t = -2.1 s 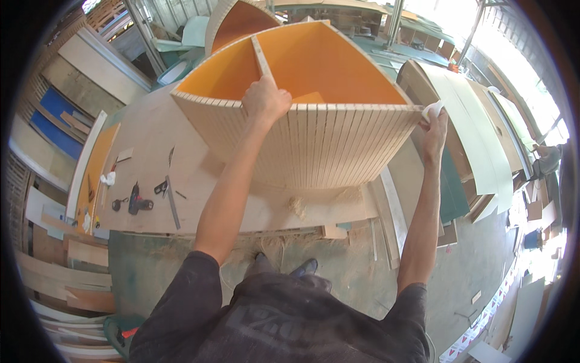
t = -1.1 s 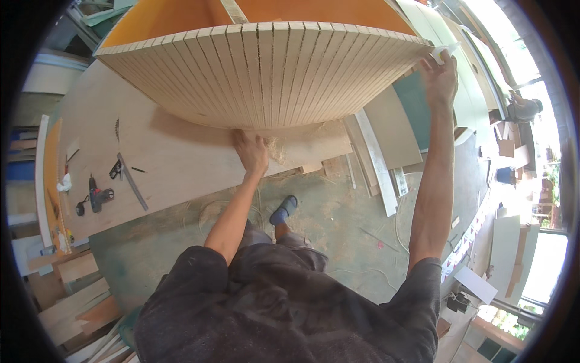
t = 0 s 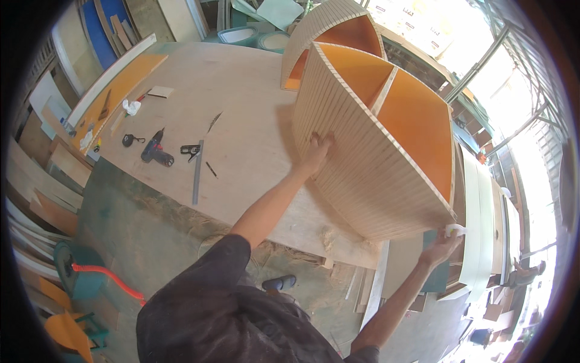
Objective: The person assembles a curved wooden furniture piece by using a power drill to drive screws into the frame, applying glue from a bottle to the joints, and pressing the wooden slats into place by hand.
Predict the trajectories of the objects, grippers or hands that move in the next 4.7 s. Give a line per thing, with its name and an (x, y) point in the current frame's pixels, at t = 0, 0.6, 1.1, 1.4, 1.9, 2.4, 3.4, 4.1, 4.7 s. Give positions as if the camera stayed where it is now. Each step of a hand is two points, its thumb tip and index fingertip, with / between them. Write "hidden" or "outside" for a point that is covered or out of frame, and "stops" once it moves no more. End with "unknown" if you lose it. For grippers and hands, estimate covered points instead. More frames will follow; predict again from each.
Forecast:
curved slatted wooden cabinet with orange interior: (372, 141) (380, 149) (397, 149) (392, 136) (386, 142) (347, 145) (358, 150) (308, 128) (326, 132)
small white glue bottle: (454, 231) (436, 227) (410, 208) (419, 249) (369, 273) (333, 273) (277, 223) (266, 225) (264, 225)
left hand: (328, 132)/(313, 133) (340, 103)/(344, 112) (387, 71)/(384, 75) (428, 148)/(423, 121) (402, 143)/(399, 129) (313, 103)/(322, 94) (405, 144)/(381, 133) (368, 145)/(349, 136) (331, 116)/(311, 109)
right hand: (459, 229)/(458, 222) (431, 222)/(432, 213) (387, 200)/(386, 184) (392, 238)/(395, 222) (348, 268)/(349, 263) (314, 265)/(316, 260) (266, 226)/(271, 219) (265, 228)/(271, 226) (257, 227)/(262, 224)

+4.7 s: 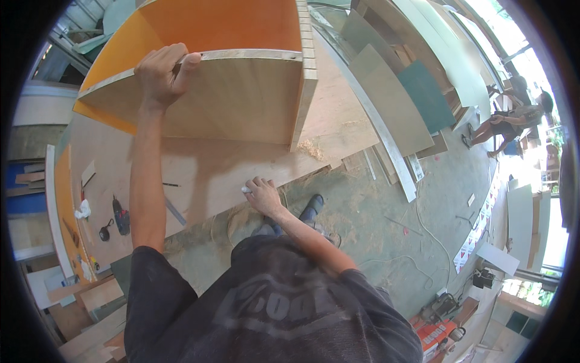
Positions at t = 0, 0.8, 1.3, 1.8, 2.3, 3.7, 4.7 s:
curved slatted wooden cabinet with orange interior: (213, 68) (227, 47) (247, 18) (237, 26) (213, 42) (212, 31) (231, 36)
left hand: (200, 51)/(181, 63) (210, 40)/(202, 55) (203, 43)/(196, 52) (212, 47)/(208, 61) (206, 47)/(202, 69) (208, 50)/(205, 71) (202, 51)/(201, 71)
right hand: (246, 193)/(248, 187) (238, 189)/(242, 181) (296, 161)/(300, 145) (293, 152)/(286, 144) (295, 158)/(291, 152) (288, 103)/(291, 66) (259, 119)/(287, 79)

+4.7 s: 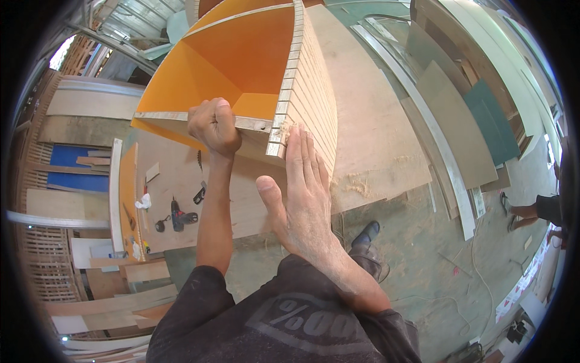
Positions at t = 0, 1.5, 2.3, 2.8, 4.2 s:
curved slatted wooden cabinet with orange interior: (249, 86) (255, 89) (256, 89) (233, 80) (235, 84)
right hand: (262, 182)/(298, 135) (252, 196)/(290, 133) (269, 188)/(302, 140) (276, 174)/(295, 111) (309, 153)/(310, 105)

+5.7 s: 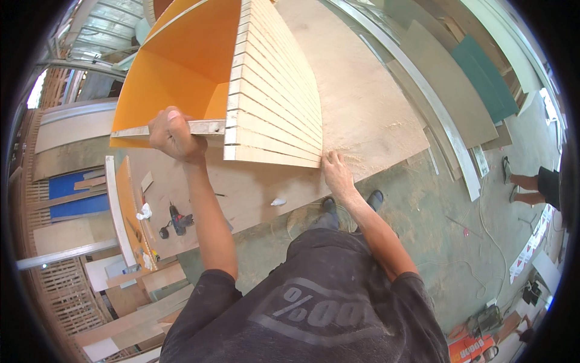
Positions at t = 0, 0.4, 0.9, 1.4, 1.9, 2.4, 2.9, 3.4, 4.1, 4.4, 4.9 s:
curved slatted wooden cabinet with orange interior: (227, 82) (228, 88) (225, 83) (222, 84) (225, 78) (229, 78) (231, 77) (228, 77) (239, 79) (243, 83) (231, 89)
left hand: (174, 112)/(189, 127) (173, 114)/(189, 125) (173, 112)/(189, 125) (175, 112)/(189, 125) (176, 110)/(187, 122) (176, 110)/(187, 122) (176, 110)/(186, 119) (173, 111)/(183, 120) (190, 105)/(181, 129) (189, 105)/(180, 129) (173, 114)/(183, 125)
right hand: (327, 168)/(325, 155) (326, 157)/(325, 153) (276, 144)/(273, 127) (264, 183)/(277, 132) (267, 180)/(284, 133) (259, 186)/(292, 140) (263, 188)/(297, 139) (280, 186)/(304, 142) (272, 188)/(297, 142) (330, 171)/(345, 143) (326, 166)/(325, 152)

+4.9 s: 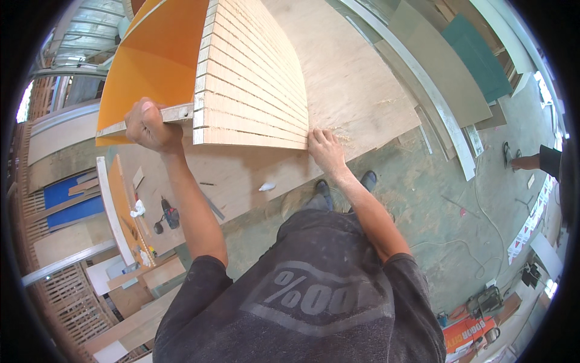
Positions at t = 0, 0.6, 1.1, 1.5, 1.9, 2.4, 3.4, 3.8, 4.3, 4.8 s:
curved slatted wooden cabinet with orange interior: (207, 73) (220, 72) (229, 76) (233, 74) (232, 77) (230, 77) (223, 77) (224, 81) (228, 77) (233, 74)
left hand: (149, 103)/(161, 114) (152, 100)/(156, 117) (182, 91)/(154, 117) (184, 92)/(155, 117) (174, 94)/(150, 120) (177, 93)/(155, 117) (148, 104)/(160, 119) (144, 106)/(159, 116) (167, 94)/(161, 115) (182, 91)/(155, 115)
right hand: (314, 146)/(313, 132) (313, 137)/(310, 131) (301, 150)/(305, 134) (297, 157)/(304, 136) (300, 155)/(307, 131) (311, 149)/(310, 136) (306, 134)/(304, 131) (297, 148)/(303, 133) (290, 149)/(303, 134) (277, 150)/(299, 129)

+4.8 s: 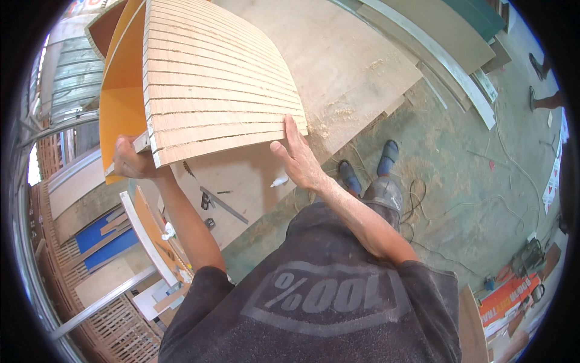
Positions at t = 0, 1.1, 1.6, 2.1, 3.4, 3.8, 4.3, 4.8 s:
curved slatted wooden cabinet with orange interior: (199, 83) (190, 87) (172, 102) (179, 95) (188, 89) stops
left hand: (155, 117)/(139, 147) (132, 137)/(141, 146) (124, 130)/(132, 142) (124, 132)/(131, 144) (129, 123)/(132, 142) (140, 118)/(134, 142) (144, 117)/(131, 139) (137, 119)/(133, 140)
right hand: (271, 144)/(293, 116) (309, 142)/(318, 109) (313, 133)/(306, 124) (328, 139)/(324, 131) (234, 156)/(260, 116) (243, 156)/(267, 118) (255, 147)/(274, 117) (262, 139)/(275, 115)

